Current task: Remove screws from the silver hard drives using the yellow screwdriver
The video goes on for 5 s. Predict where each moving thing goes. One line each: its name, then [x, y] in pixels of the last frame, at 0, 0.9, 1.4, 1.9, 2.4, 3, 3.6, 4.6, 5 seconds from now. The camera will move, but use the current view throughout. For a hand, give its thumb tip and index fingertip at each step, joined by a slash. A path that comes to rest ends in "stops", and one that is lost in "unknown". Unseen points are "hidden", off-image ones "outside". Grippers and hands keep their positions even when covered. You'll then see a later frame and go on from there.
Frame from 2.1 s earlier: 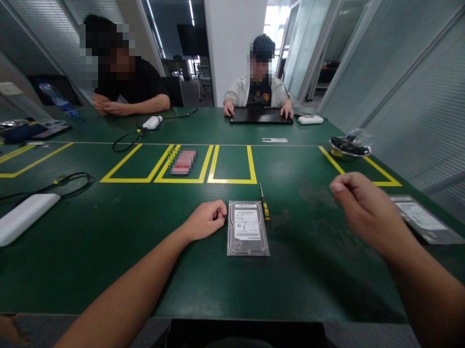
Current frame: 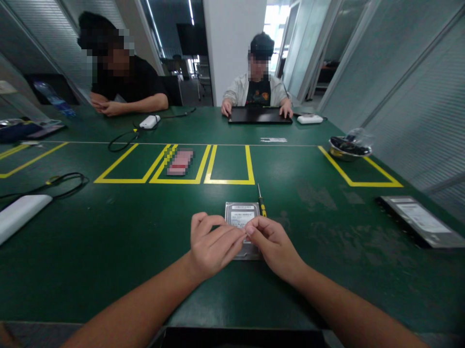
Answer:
yellow and black screwdriver: [262, 206] [262, 206] [262, 206] [269, 207] [269, 203] [269, 203] [269, 205] [288, 193] [310, 192]
left hand: [241, 234]/[243, 234] [240, 231]/[241, 233] [240, 222]/[240, 226] [259, 231]/[257, 232] [263, 226]/[258, 229] [262, 224]/[259, 229] [259, 226]/[262, 225] [255, 240]/[256, 230] [255, 240]/[256, 230]
right hand: [246, 227]/[249, 239] [270, 210]/[265, 211] [271, 211]/[269, 212] [269, 213]/[266, 212] [270, 213]/[267, 213] [269, 213]/[267, 212] [268, 213]/[265, 211] [288, 192]/[289, 190] [345, 174]/[324, 179]

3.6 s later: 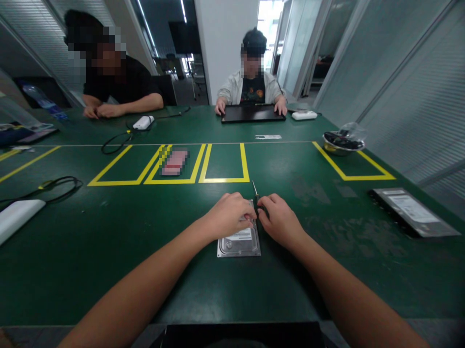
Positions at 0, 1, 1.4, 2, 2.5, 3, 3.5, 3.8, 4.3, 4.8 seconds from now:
yellow and black screwdriver: [258, 201] [279, 189] [300, 186] [287, 190] [276, 200] [273, 202] [273, 202] [271, 202] [270, 203] [267, 205]
left hand: [252, 222]/[255, 221] [247, 236]/[249, 227] stops
right hand: [261, 209]/[259, 208] [279, 188]/[281, 186] [332, 168]/[313, 173] [295, 185]/[306, 172] [277, 202]/[289, 183] [274, 204]/[285, 185] [273, 206]/[283, 186] [274, 205]/[281, 185] [271, 204]/[277, 185] [278, 209]/[276, 190]

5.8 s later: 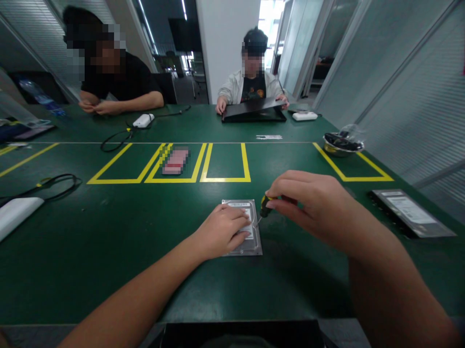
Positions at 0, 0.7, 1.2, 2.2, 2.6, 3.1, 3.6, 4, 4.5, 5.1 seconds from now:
right hand: [273, 201]/[274, 206] [275, 201]/[274, 210] [278, 198]/[272, 202] [274, 199]/[271, 202] [274, 196]/[269, 201] [276, 195]/[271, 197] [276, 196]/[272, 196] [277, 196]/[270, 200] [278, 195]/[270, 198] [282, 193]/[269, 201]

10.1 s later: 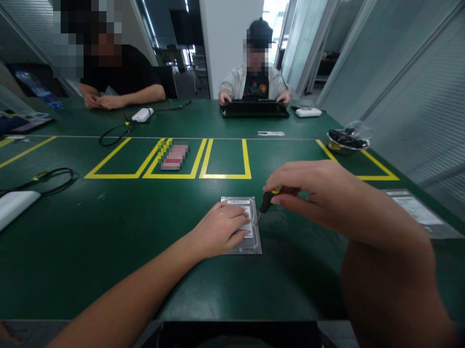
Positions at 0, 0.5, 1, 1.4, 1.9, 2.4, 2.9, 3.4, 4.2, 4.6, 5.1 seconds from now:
left hand: [248, 233]/[253, 223] [248, 233]/[252, 223] [248, 233]/[253, 223] [248, 233]/[253, 223] [249, 233]/[253, 223] [248, 233]/[253, 223] [249, 233]/[252, 223] [244, 232]/[255, 224] [256, 229]/[256, 222] stops

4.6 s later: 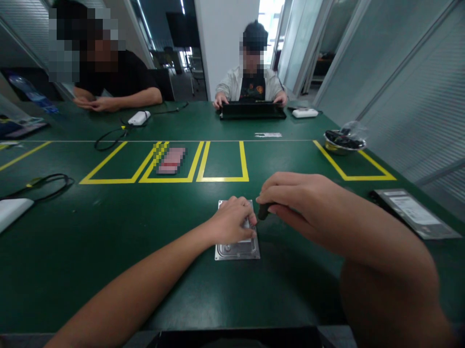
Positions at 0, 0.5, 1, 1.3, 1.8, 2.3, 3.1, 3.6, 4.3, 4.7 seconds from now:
right hand: [274, 202]/[263, 215] [273, 202]/[264, 213] [273, 203]/[261, 212] [273, 204]/[260, 210] [277, 200]/[263, 209] [277, 200]/[268, 208] [279, 197]/[269, 207] [271, 201]/[268, 206] [271, 203]/[278, 207] [271, 202]/[276, 206]

